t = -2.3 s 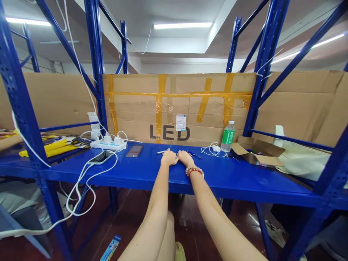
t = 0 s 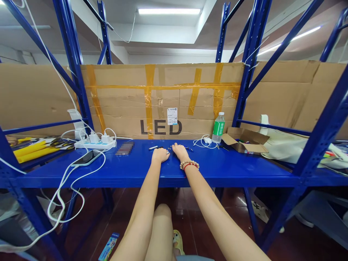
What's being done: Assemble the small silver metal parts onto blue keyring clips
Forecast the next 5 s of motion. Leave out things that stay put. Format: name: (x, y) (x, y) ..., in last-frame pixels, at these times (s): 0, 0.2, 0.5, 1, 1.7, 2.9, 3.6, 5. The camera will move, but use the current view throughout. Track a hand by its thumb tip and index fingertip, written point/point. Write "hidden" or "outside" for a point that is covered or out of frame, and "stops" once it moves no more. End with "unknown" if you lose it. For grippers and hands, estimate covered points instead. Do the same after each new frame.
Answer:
left hand: (169, 152)/(165, 154) (170, 152)/(166, 154) (172, 151)/(166, 156) (172, 152)/(171, 153) (172, 151)/(173, 151) (172, 153)/(172, 156) (172, 149)/(172, 152) (175, 148)/(175, 146)
right hand: (173, 160)/(180, 155) (173, 153)/(180, 149) (177, 149)/(175, 148) (177, 148)/(177, 145) (174, 150)/(175, 147) (172, 152)/(173, 152) (186, 135)/(187, 140) (182, 139)/(186, 138)

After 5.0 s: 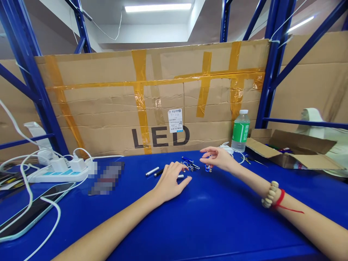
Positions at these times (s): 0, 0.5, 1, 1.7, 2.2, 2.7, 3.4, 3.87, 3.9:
left hand: (190, 178)/(188, 172) (193, 177)/(192, 180) (187, 170)/(186, 170) (190, 173)/(188, 170) (192, 175)/(192, 177) (191, 173)/(192, 175) (190, 172)/(190, 172) (192, 172)/(191, 177) (192, 172)/(191, 177)
right hand: (199, 160)/(200, 153) (190, 171)/(184, 159) (190, 174)/(186, 168) (190, 174)/(188, 174) (190, 168)/(189, 167) (190, 167)/(188, 163) stops

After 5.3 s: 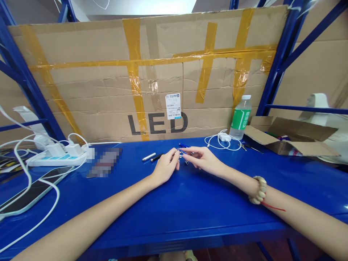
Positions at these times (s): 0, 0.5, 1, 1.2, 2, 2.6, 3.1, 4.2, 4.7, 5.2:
blue keyring clip: (181, 153) (183, 154) (183, 152) (182, 152) (204, 143) hidden hidden hidden hidden hidden
small silver metal fitting: (186, 163) (186, 163) (186, 163) (186, 163) (188, 164) (190, 170) hidden (190, 171) stops
left hand: (180, 152)/(178, 161) (182, 155)/(179, 164) (183, 155)/(183, 160) (185, 157)/(185, 161) (191, 167)/(191, 167) (191, 173)/(192, 170) (191, 172)/(191, 169) (184, 160)/(183, 151) (183, 158)/(184, 154) (184, 160)/(183, 156)
right hand: (185, 155)/(182, 148) (185, 161)/(184, 161) (187, 155)/(183, 154) (187, 155)/(181, 152) (203, 144)/(206, 145) (190, 151)/(187, 146) (191, 150)/(191, 151) (198, 143)/(197, 140) (188, 156)/(182, 151) (194, 158)/(198, 154)

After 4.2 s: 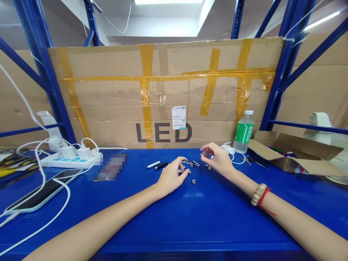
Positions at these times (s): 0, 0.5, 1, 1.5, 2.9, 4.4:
left hand: (188, 170)/(187, 161) (187, 168)/(188, 163) (188, 169)/(187, 166) (188, 172)/(189, 162) (188, 170)/(189, 164) (188, 172)/(188, 168)
right hand: (202, 154)/(201, 151) (192, 166)/(186, 161) (198, 168)/(201, 165) (203, 165)/(202, 166) (192, 163)/(188, 162) (206, 170)/(207, 166)

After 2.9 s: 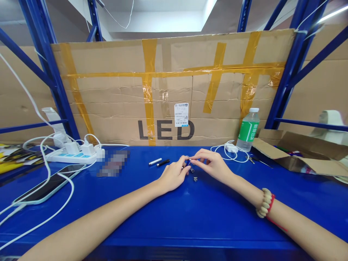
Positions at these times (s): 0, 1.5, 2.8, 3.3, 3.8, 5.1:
left hand: (190, 167)/(191, 162) (190, 170)/(190, 166) (192, 172)/(192, 170) (192, 171)/(193, 172) (192, 173)/(191, 175) (192, 171)/(189, 172)
right hand: (194, 161)/(190, 159) (208, 167)/(210, 164) (200, 164)/(203, 165) (199, 164)/(205, 164) (199, 165)/(205, 166) (196, 168)/(194, 164)

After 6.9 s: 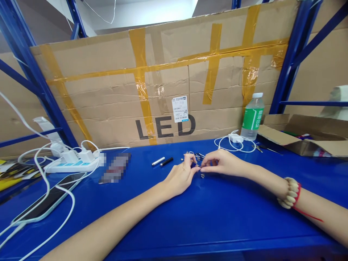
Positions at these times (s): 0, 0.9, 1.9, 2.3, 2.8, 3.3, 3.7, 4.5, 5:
right hand: (203, 170)/(202, 167) (208, 164)/(211, 162) (205, 171)/(205, 168) (205, 170)/(205, 169) (201, 160)/(196, 159) (200, 160)/(197, 159) (200, 164)/(197, 163) (204, 180)/(199, 175) (203, 175)/(200, 172)

